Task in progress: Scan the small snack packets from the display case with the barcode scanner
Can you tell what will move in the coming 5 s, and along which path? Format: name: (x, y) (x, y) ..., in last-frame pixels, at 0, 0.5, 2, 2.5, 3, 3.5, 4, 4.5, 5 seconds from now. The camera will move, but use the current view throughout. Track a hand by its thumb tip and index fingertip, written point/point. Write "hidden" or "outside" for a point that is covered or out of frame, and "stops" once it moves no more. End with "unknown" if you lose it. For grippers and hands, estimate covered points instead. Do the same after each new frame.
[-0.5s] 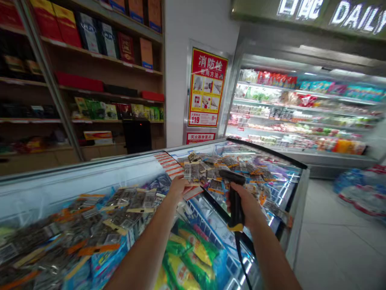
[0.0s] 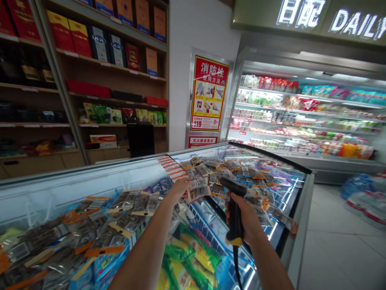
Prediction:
black and yellow barcode scanner: (235, 211) (233, 212) (228, 224) (231, 227) (231, 229) (235, 217) (251, 210) (242, 209) (241, 211)
clear snack packet with tan edge: (198, 189) (198, 187) (193, 174) (194, 175) (194, 176) (186, 177) (155, 189) (147, 196) (147, 196)
left hand: (192, 188)/(195, 182) (190, 185)/(184, 174) (192, 176)/(193, 172) (191, 177)/(194, 173) (192, 177)/(193, 173) (181, 175)/(184, 173) (150, 186)/(151, 190) (199, 179)/(195, 175) (197, 184)/(197, 173)
right hand: (231, 193)/(228, 196) (228, 194)/(227, 199) (221, 200)/(220, 208) (225, 202)/(221, 211) (224, 203)/(220, 213) (230, 197)/(226, 204) (246, 191)/(243, 198) (238, 192)/(238, 201) (237, 194)/(238, 206)

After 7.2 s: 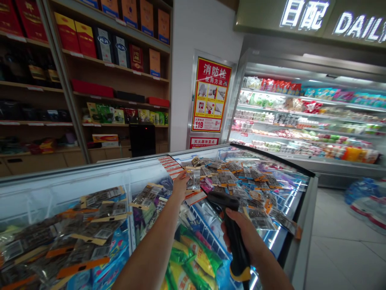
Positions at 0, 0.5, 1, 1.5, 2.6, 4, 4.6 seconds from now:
black and yellow barcode scanner: (233, 234) (238, 224) (251, 215) (247, 215) (231, 230) (249, 212) (240, 215)
clear snack packet with tan edge: (193, 179) (179, 180) (163, 188) (144, 198) (144, 198) hidden hidden
clear snack packet with tan edge: hidden hidden hidden hidden (196, 172) (138, 199) (155, 211)
left hand: (191, 175)/(188, 169) (175, 174)/(175, 171) (148, 182)/(147, 174) (205, 174)/(198, 173) (192, 183)/(190, 181) (136, 188)/(136, 186) (202, 179)/(194, 175)
right hand: (226, 208)/(222, 217) (233, 202)/(230, 208) (246, 194)/(243, 200) (245, 197)/(240, 203) (227, 204)/(221, 212) (243, 193)/(241, 200) (236, 196)/(232, 203)

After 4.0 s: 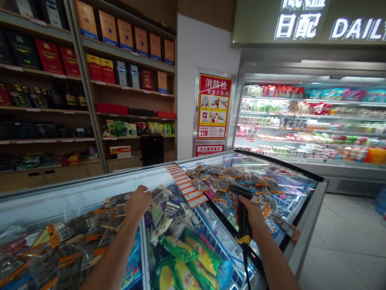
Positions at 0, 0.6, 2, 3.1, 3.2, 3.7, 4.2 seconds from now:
black and yellow barcode scanner: (243, 212) (236, 216) (226, 224) (231, 222) (233, 224) (262, 219) (267, 220)
clear snack packet with tan edge: (149, 200) (162, 207) (162, 207) (162, 207) (162, 207) hidden hidden
clear snack packet with yellow edge: hidden hidden (194, 180) (190, 182) (186, 187) (174, 192) (160, 197)
left hand: (147, 192)/(147, 190) (204, 184)/(197, 180) (193, 183)/(194, 177) (187, 182)/(189, 181) (184, 184)/(184, 182) (165, 189)/(164, 183) (218, 186)/(214, 183)
right hand: (237, 195)/(236, 202) (232, 199)/(230, 206) (220, 205)/(219, 213) (226, 204)/(225, 213) (229, 204)/(228, 215) (255, 201)/(255, 207) (261, 201)/(260, 208)

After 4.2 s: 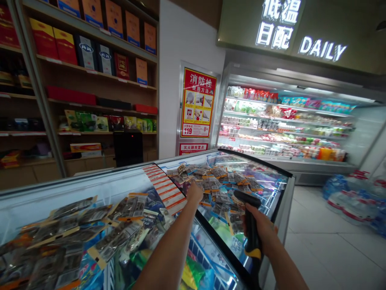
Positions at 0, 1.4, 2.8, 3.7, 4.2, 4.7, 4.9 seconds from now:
black and yellow barcode scanner: (251, 223) (219, 240) (245, 216) (236, 207) (215, 230) (218, 245) (219, 245)
clear packet of dark snacks: hidden (182, 186) (152, 197) (137, 207) stops
orange-edged snack packet: hidden hidden hidden (197, 180) (183, 184) stops
left hand: (201, 188)/(197, 185) (180, 190)/(179, 185) (153, 195)/(153, 184) (202, 184)/(200, 182) (186, 181)/(186, 181) stops
right hand: (244, 203)/(244, 211) (213, 212)/(210, 222) (240, 198)/(239, 205) (233, 192)/(232, 198) (211, 206)/(207, 214) (211, 217)/(208, 227) (212, 216)/(208, 224)

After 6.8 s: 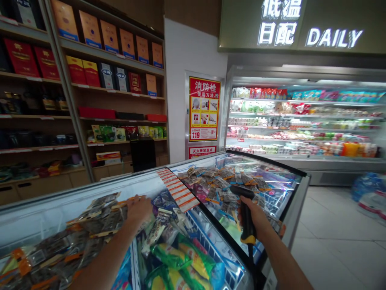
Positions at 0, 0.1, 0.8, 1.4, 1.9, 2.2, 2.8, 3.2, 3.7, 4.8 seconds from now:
black and yellow barcode scanner: (246, 213) (247, 213) (243, 221) (218, 237) (233, 230) (245, 218) (249, 215) (258, 218) (268, 220) (231, 222)
orange-edged snack packet: (128, 209) (137, 207) stops
orange-edged snack packet: hidden hidden (201, 188) (187, 189) (185, 190) (174, 196) (151, 206) (156, 210) stops
left hand: (151, 204)/(152, 202) (160, 195)/(160, 191) (203, 186)/(201, 185) (188, 188)/(187, 186) (186, 189)/(185, 187) (173, 193)/(173, 192) (146, 203)/(148, 198) (205, 195)/(204, 190) (222, 194)/(219, 187) (189, 192)/(189, 188)
right hand: (239, 197)/(239, 203) (241, 196)/(240, 203) (236, 201)/(234, 207) (211, 212)/(208, 223) (225, 207)/(224, 216) (239, 199)/(236, 205) (243, 198)/(242, 204) (252, 200)/(250, 205) (261, 202)/(260, 209) (224, 203)/(222, 209)

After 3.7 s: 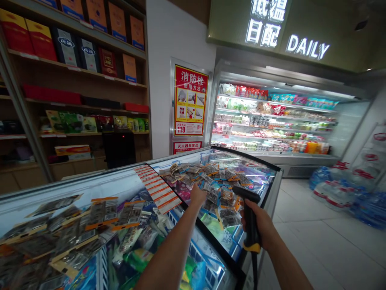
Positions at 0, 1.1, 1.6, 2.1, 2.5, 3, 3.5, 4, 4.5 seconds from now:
black and yellow barcode scanner: (250, 217) (214, 224) (214, 226) (202, 251) (200, 253) (223, 235) (239, 222) (245, 221) (240, 216)
blue-edged snack packet: hidden (177, 194) (174, 193) (165, 198) (164, 197) (158, 197) (124, 213) (120, 215) (120, 215)
left hand: (206, 192)/(203, 185) (170, 192)/(170, 188) (165, 189)/(163, 190) (163, 186)/(161, 188) (160, 184)/(161, 186) (157, 186)/(158, 187) (118, 197)/(119, 193) (185, 191)/(186, 186) (203, 198)/(202, 196)
right hand: (244, 200)/(242, 207) (207, 204)/(205, 210) (208, 206)/(205, 213) (194, 224)/(192, 233) (191, 225)/(188, 237) (214, 213)/(213, 220) (231, 204)/(230, 211) (238, 203)/(237, 209) (233, 200)/(232, 206)

